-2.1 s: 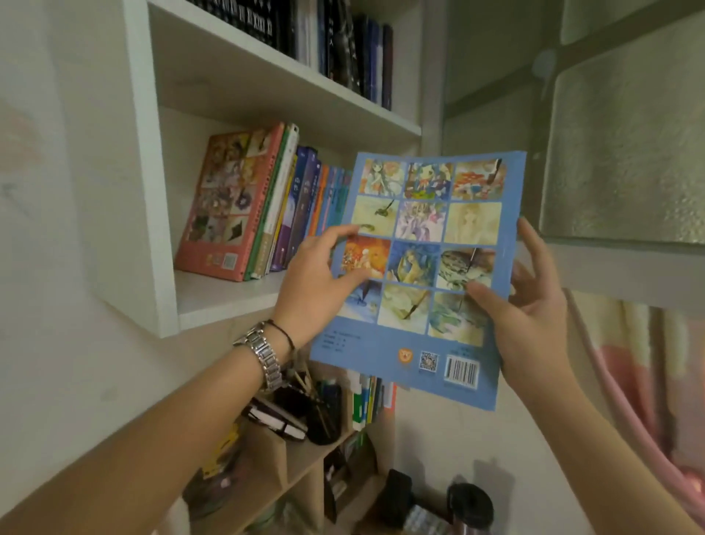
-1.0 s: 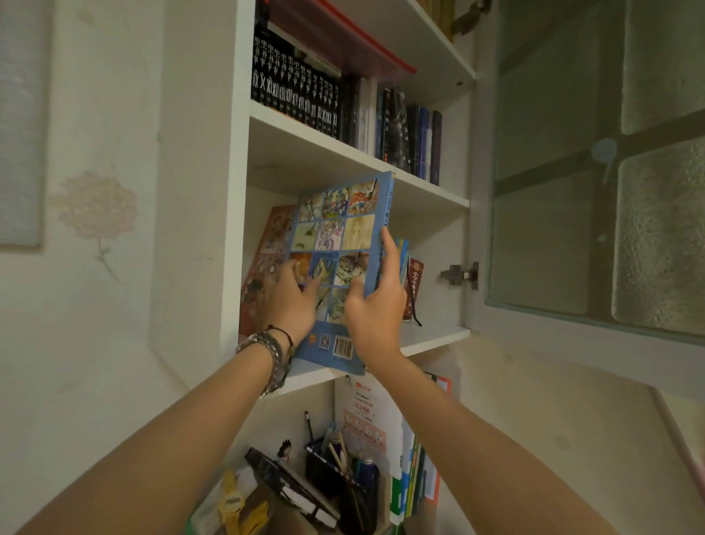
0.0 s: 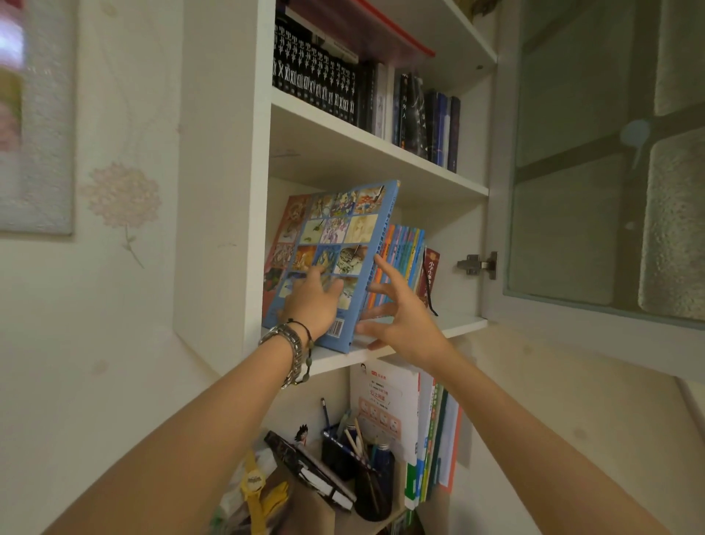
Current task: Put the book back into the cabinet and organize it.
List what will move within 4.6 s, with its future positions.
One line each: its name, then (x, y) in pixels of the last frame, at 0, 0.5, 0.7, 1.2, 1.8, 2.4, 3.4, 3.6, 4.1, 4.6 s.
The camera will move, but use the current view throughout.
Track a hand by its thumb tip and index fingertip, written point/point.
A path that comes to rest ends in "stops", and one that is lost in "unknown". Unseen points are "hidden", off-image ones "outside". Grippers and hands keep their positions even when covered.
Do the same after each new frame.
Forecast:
blue book with picture grid cover: (331, 261) (308, 254) (307, 252) (306, 253) (304, 266) stops
left hand: (341, 276)/(326, 266) (329, 289)/(318, 271) (321, 285)/(315, 270) (318, 284)/(315, 270) (418, 379)/(415, 367) outside outside outside outside outside
right hand: (355, 327)/(373, 253) (322, 312)/(338, 251) (318, 303)/(335, 251) (335, 311)/(346, 280) (460, 402)/(461, 380) outside outside outside outside outside

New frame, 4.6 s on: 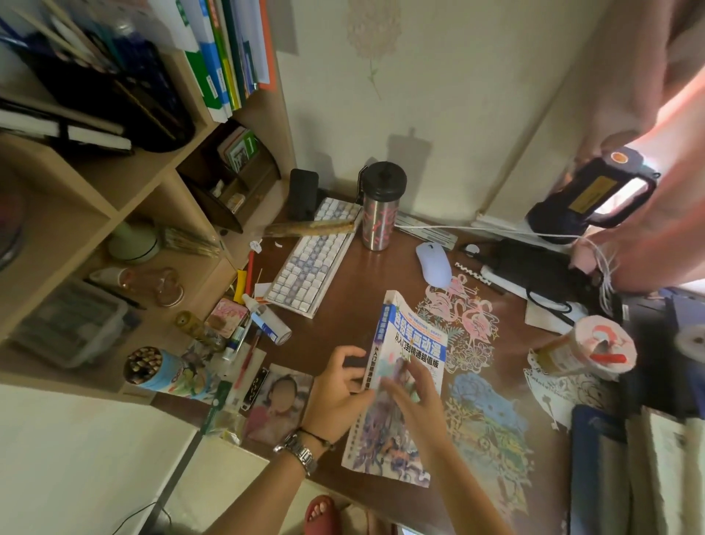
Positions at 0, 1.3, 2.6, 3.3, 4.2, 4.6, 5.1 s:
white anime drawing book: (399, 392) (400, 383) (378, 366) hidden hidden hidden hidden
left hand: (380, 390)/(365, 358) (411, 422)/(402, 391) (360, 362)/(330, 306) unknown
right hand: (383, 379)/(401, 353) (391, 381)/(412, 319) (403, 357)/(445, 278) unknown

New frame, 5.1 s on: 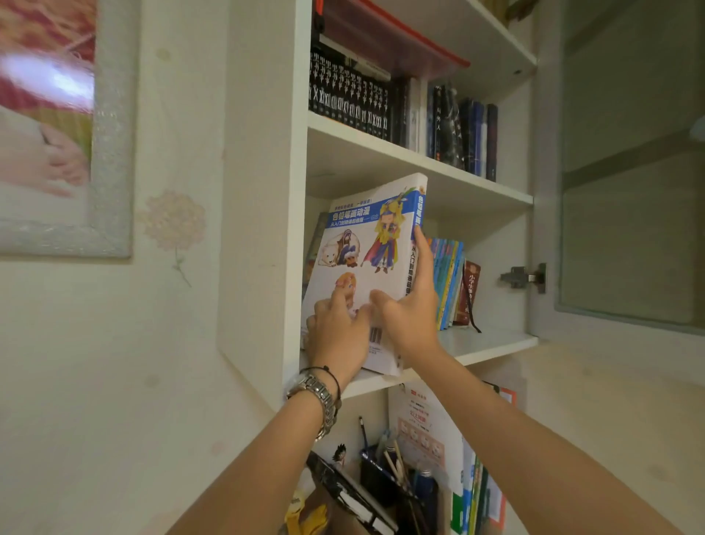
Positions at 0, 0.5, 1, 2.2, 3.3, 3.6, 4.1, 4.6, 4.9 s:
white anime drawing book: (363, 274) (364, 283) (355, 274) (349, 282) hidden hidden hidden hidden hidden
left hand: (365, 298)/(350, 285) (403, 307)/(359, 282) (362, 302)/(345, 280) (382, 303)/(376, 280) outside unknown
right hand: (375, 294)/(409, 230) (406, 308)/(413, 242) (367, 302)/(375, 243) (412, 316)/(416, 292) unknown

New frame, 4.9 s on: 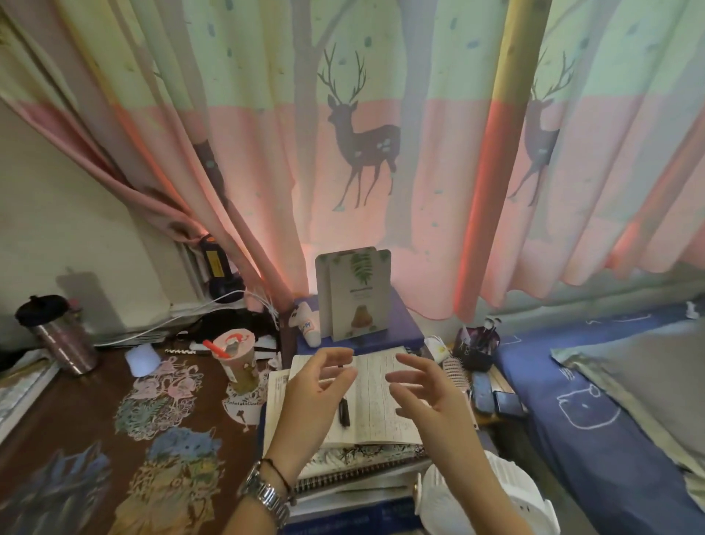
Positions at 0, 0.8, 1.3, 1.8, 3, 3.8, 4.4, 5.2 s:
white bookend with fern print: (327, 296) (327, 296) (331, 289) (357, 287) (377, 313) (217, 429) (68, 481) (53, 392)
white bookend with fern print: (360, 295) (360, 295) (360, 291) (372, 289) (387, 311) (237, 419) (94, 468) (71, 385)
left hand: (353, 365)/(356, 352) (337, 258)/(330, 240) (346, 254)/(346, 247) (357, 252)/(359, 248) (362, 253)/(353, 239) (155, 381)/(123, 371) outside outside
right hand: (390, 383)/(393, 358) (392, 260)/(391, 232) (370, 259)/(368, 241) (382, 257)/(384, 246) (398, 257)/(398, 243) (233, 352)/(227, 337) (82, 406)/(63, 394) (65, 335)/(54, 323)

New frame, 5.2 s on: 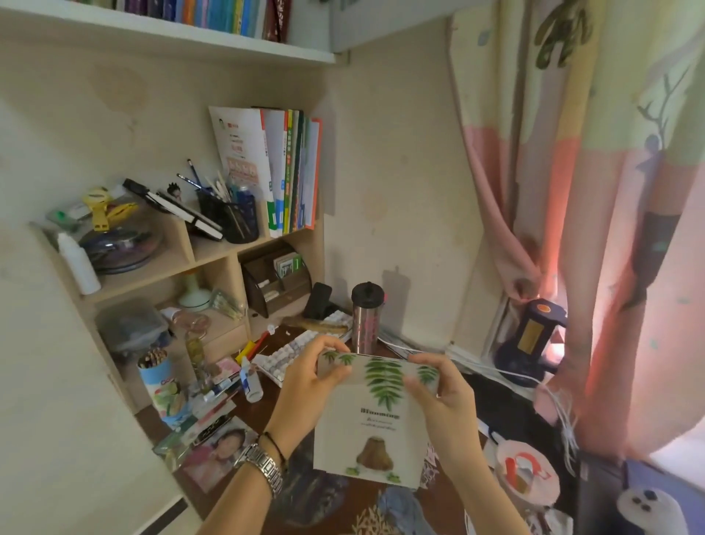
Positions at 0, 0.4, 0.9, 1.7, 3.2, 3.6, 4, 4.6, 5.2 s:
white bookend with fern print: (366, 417) (330, 377) (312, 343) (322, 352) (301, 351) (303, 358) (300, 361) (286, 336) (272, 227)
white bookend with fern print: (379, 419) (325, 361) (303, 321) (320, 336) (322, 352) (327, 362) (328, 367) (331, 378) (268, 277)
left hand: (350, 361)/(347, 351) (317, 337)/(316, 329) (304, 321)/(301, 313) (318, 335)/(317, 328) (295, 327)/(298, 330) (296, 334)/(298, 336) (302, 338)/(302, 342) (285, 302)/(284, 307) (257, 179)/(257, 183)
right hand: (406, 379)/(407, 365) (365, 350)/(365, 338) (343, 333)/(339, 322) (352, 349)/(351, 343) (362, 367)/(363, 362) (367, 376)/(366, 370) (364, 375)/(359, 376) (366, 382)/(363, 380) (276, 257)/(319, 225)

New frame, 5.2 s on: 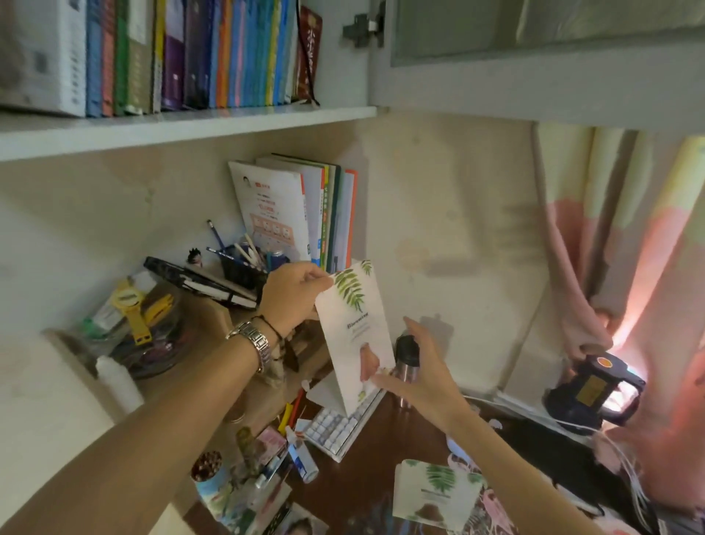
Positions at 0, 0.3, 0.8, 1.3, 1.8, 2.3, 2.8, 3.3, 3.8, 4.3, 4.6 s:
white bookend with fern print: (355, 334) (374, 311) (399, 303) (390, 296) (391, 228) (370, 3) outside (308, 24) (342, 38) (335, 45) (332, 45)
left hand: (331, 279)/(331, 283) (349, 257)/(348, 263) (374, 248)/(374, 242) (373, 213)/(359, 215) (360, 247)/(346, 214) (314, 96)/(316, 85) (260, 84)/(257, 96) (264, 67)/(256, 78) (268, 49)/(266, 54) (280, 59)/(283, 50) (283, 62)/(284, 53)
right hand: (370, 375)/(399, 319) (360, 385)/(382, 330) (422, 353)/(414, 329) (420, 321)/(416, 296) (430, 255)/(441, 229) (412, 74)/(429, 18) (344, 60)/(350, 19) (338, 72)/(347, 40) (363, 75)/(369, 51) (356, 77)/(363, 52) (357, 78)/(363, 46)

